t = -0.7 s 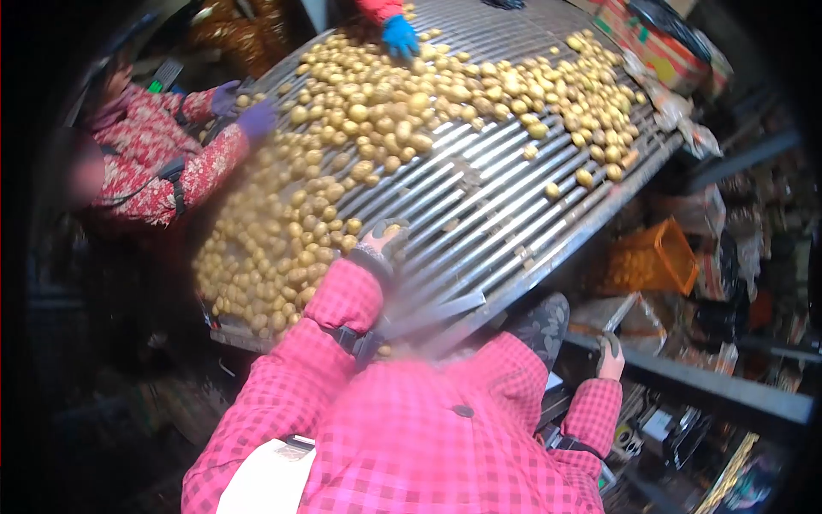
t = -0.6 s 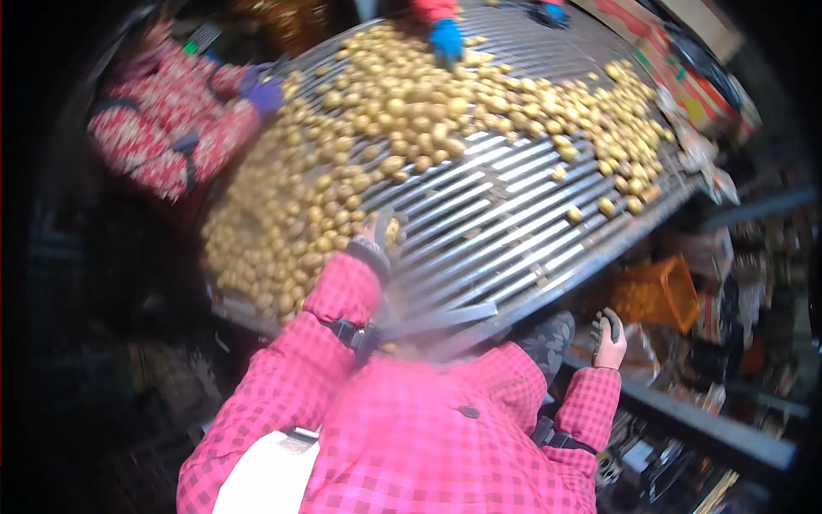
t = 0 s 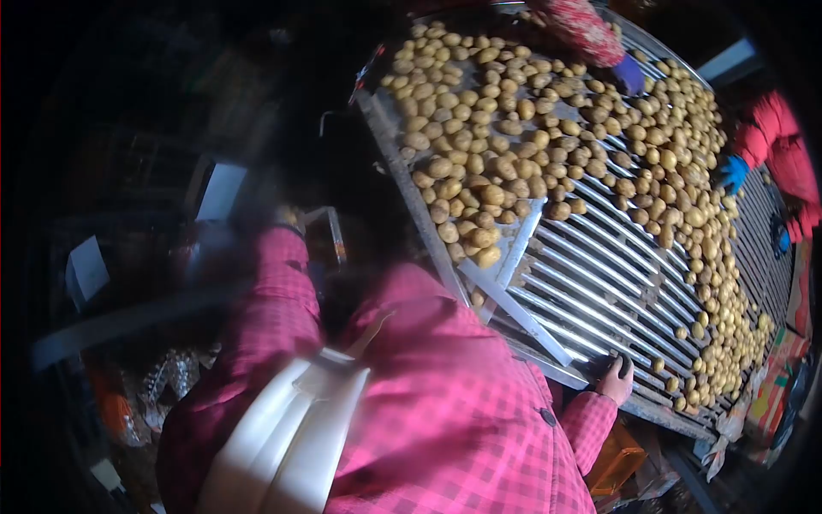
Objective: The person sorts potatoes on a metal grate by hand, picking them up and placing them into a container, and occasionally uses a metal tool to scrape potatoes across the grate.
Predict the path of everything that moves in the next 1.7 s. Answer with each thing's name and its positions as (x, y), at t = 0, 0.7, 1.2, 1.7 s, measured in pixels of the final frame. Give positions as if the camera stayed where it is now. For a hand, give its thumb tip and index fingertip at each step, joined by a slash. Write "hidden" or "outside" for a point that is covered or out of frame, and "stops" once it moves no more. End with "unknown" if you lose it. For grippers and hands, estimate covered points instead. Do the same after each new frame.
handful of yellow potatoes: (660, 215) (660, 215) (674, 202) (638, 230)
left hand: (286, 190)/(291, 191) (521, 119)/(524, 99) (684, 225)/(689, 205) (621, 254)/(642, 242)

